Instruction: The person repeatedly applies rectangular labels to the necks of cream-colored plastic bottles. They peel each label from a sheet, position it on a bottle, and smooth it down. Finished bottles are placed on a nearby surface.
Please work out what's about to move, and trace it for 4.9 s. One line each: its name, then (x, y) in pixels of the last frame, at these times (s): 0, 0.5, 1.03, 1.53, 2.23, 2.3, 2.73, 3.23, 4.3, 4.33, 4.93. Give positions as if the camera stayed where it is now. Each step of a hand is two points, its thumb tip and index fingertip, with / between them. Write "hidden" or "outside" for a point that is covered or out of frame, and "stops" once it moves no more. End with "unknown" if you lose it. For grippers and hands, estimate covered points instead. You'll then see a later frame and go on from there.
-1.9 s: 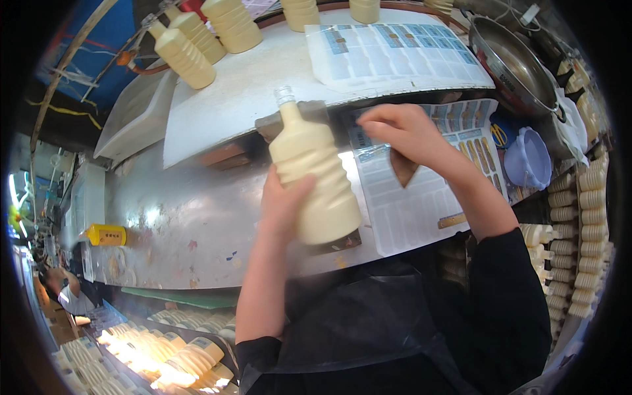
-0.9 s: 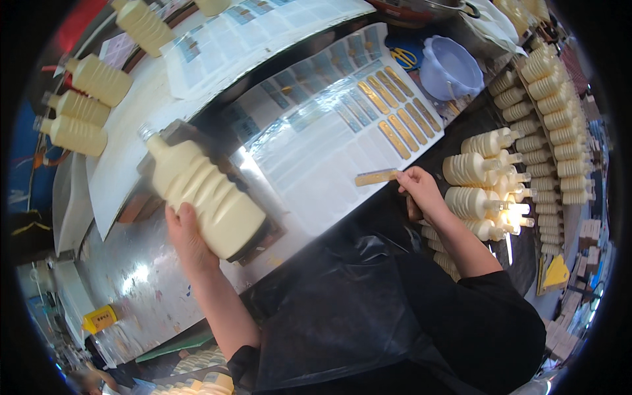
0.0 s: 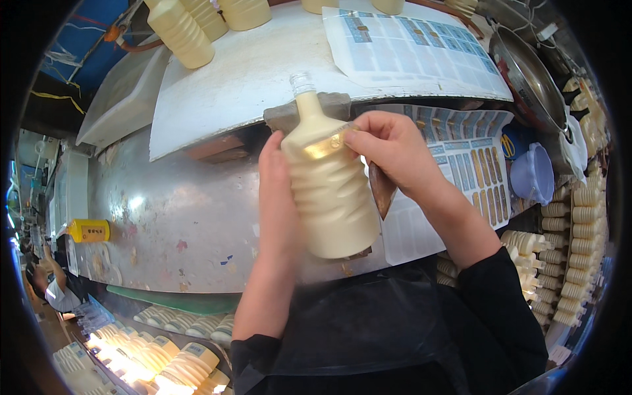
brown scraper card: (382, 190) (375, 195) (370, 197) (373, 191) (372, 191) (372, 191) (373, 191) (374, 191) (378, 139) (375, 129) (364, 122)
left hand: (281, 153)/(282, 135) (292, 141)/(291, 137) (282, 142)/(291, 135) (305, 140)/(289, 129) unknown
right hand: (345, 134)/(348, 144) (345, 143)/(349, 147) (343, 143)/(350, 144) (337, 138)/(336, 128) (336, 139)/(336, 129) (335, 139)/(336, 129) (336, 137)/(336, 128) (337, 134)/(337, 128) (367, 113)/(353, 108) (372, 107)/(358, 101) (368, 109)/(364, 92)

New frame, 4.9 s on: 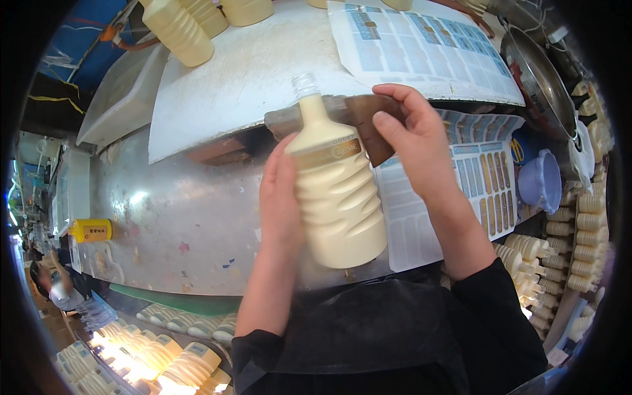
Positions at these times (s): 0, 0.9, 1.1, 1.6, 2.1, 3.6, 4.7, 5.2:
brown scraper card: (373, 126) (380, 182) (385, 177) (384, 179) (387, 176) (300, 103) (374, 111) (334, 110)
gold strip label: (326, 154) (329, 153) (335, 151) (334, 151) (338, 150) hidden (336, 151) (315, 154)
left hand: (283, 152)/(298, 135) (290, 147)/(308, 132) (284, 148)/(306, 131) (303, 149)/(309, 132) (286, 147)/(310, 132) (278, 148)/(308, 134) (303, 151)/(308, 135) (330, 203)/(299, 152)
right hand: (379, 114)/(374, 94) (352, 136)/(359, 131) (353, 132)/(354, 128) (353, 132)/(353, 129) (357, 131)/(356, 127) (313, 114)/(308, 81) (375, 112)/(373, 84) (343, 114)/(340, 83)

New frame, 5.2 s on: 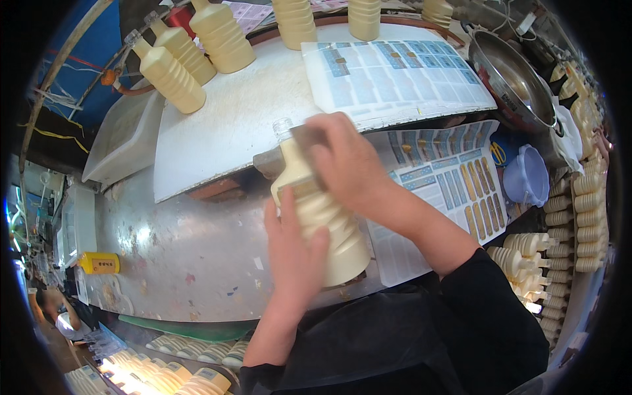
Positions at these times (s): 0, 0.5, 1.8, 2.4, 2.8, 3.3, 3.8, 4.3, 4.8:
brown scraper card: (310, 148) (328, 144) (408, 233) (401, 255) (396, 266) (392, 278) stops
gold strip label: (299, 188) (300, 182) (306, 173) (303, 171) (304, 171) (304, 172) (305, 171) (304, 169) (305, 165)
left hand: (317, 229)/(284, 187) (314, 227)/(270, 189) (330, 267)/(284, 230) (317, 256)/(288, 229) (319, 257)/(287, 229) (314, 254)/(287, 227) (317, 254)/(288, 228) (307, 254)/(288, 227) (305, 254)/(287, 226)
right hand: (317, 150)/(312, 123) (336, 146)/(338, 114) (381, 198)/(374, 194) (377, 255)/(367, 256) (379, 251)/(369, 252) (359, 242)/(352, 226) (351, 251)/(348, 230) (355, 245)/(348, 228) (356, 242)/(348, 224)

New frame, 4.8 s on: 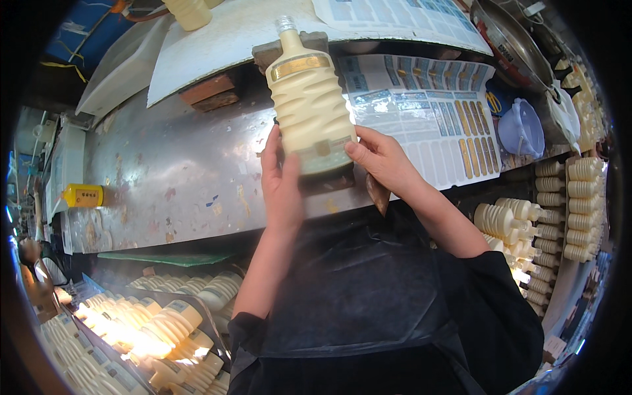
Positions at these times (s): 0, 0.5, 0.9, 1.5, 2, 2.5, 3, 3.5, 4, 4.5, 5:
brown scraper card: (378, 194) (385, 188) (372, 191) (376, 189) (364, 197) (369, 203) (370, 224) (378, 207) (387, 180) (371, 189) (371, 190)
gold strip label: (300, 66) (303, 66) (297, 66) (293, 68) (288, 70) (291, 69) (279, 69) (291, 69) (300, 65) stops
wide blue label with gold emblem: (322, 154) (326, 150) (320, 153) (314, 156) (310, 157) (314, 157) (295, 162) (310, 158) (329, 151) (320, 156) (320, 156)
left hand: (293, 154)/(276, 129) (292, 161)/(285, 134) (293, 159)/(280, 136) (286, 157)/(275, 137) (279, 157)/(271, 139) (288, 160)/(267, 136) (303, 171)/(271, 139) (307, 172)/(266, 139) (327, 171)/(285, 135) (290, 152)/(278, 137) (291, 152)/(276, 138)
right hand: (347, 144)/(339, 132) (355, 138)/(342, 129) (348, 139)/(338, 130) (353, 139)/(337, 133) (340, 147)/(330, 135) (349, 150)/(337, 130) (358, 175)/(347, 139) (358, 159)/(344, 139) (360, 130)/(345, 126) (340, 140)/(332, 128) (339, 141)/(330, 127)

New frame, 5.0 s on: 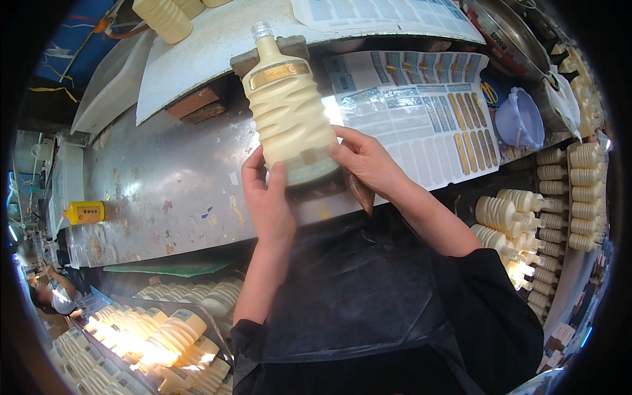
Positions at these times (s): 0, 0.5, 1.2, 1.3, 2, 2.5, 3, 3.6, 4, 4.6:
brown scraper card: (362, 194) (363, 160) (314, 164) (304, 180) (323, 148) (334, 130) (321, 134) (342, 114) (342, 119) (342, 127)
wide blue label with gold emblem: (308, 163) (310, 163) (301, 165) (303, 164) (317, 156) (307, 159) (301, 165) (303, 164) (288, 174) (308, 164)
left hand: (278, 162)/(264, 147) (274, 161)/(257, 144) (254, 165)/(262, 142) (253, 167)/(262, 143) (253, 169)/(268, 141) (291, 167)/(269, 144) (305, 182)/(263, 143) (305, 175)/(267, 145) stops
right hand: (326, 146)/(318, 131) (350, 128)/(335, 121) (327, 186)/(318, 180) (322, 201)/(311, 195) (305, 219)/(295, 209) (337, 129)/(335, 104) (324, 133)/(320, 112) (346, 119)/(343, 96) (304, 151)/(294, 122) (346, 130)/(345, 107)

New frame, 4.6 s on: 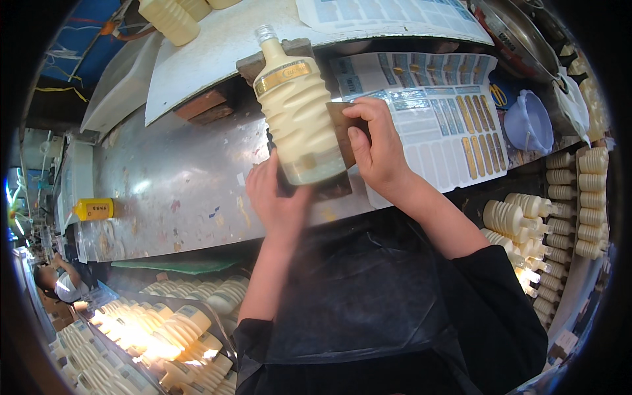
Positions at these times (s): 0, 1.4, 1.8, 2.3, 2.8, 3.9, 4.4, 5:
brown scraper card: (347, 130) (344, 134) (327, 162) (344, 162) (355, 166) (344, 172) (368, 161) (411, 155)
left hand: (309, 178)/(277, 148) (314, 176)/(282, 148) (308, 181)/(272, 155) (289, 156)/(264, 140) (281, 162)/(271, 140) (316, 177)/(287, 145) (315, 166)/(272, 130) (309, 176)/(281, 139)
right hand: (352, 133)/(349, 110) (342, 150)/(336, 134) (341, 170)/(331, 158) (344, 154)/(352, 136) (357, 155)/(362, 146) (346, 161)/(349, 145) (373, 154)/(367, 135) (415, 125)/(412, 113)

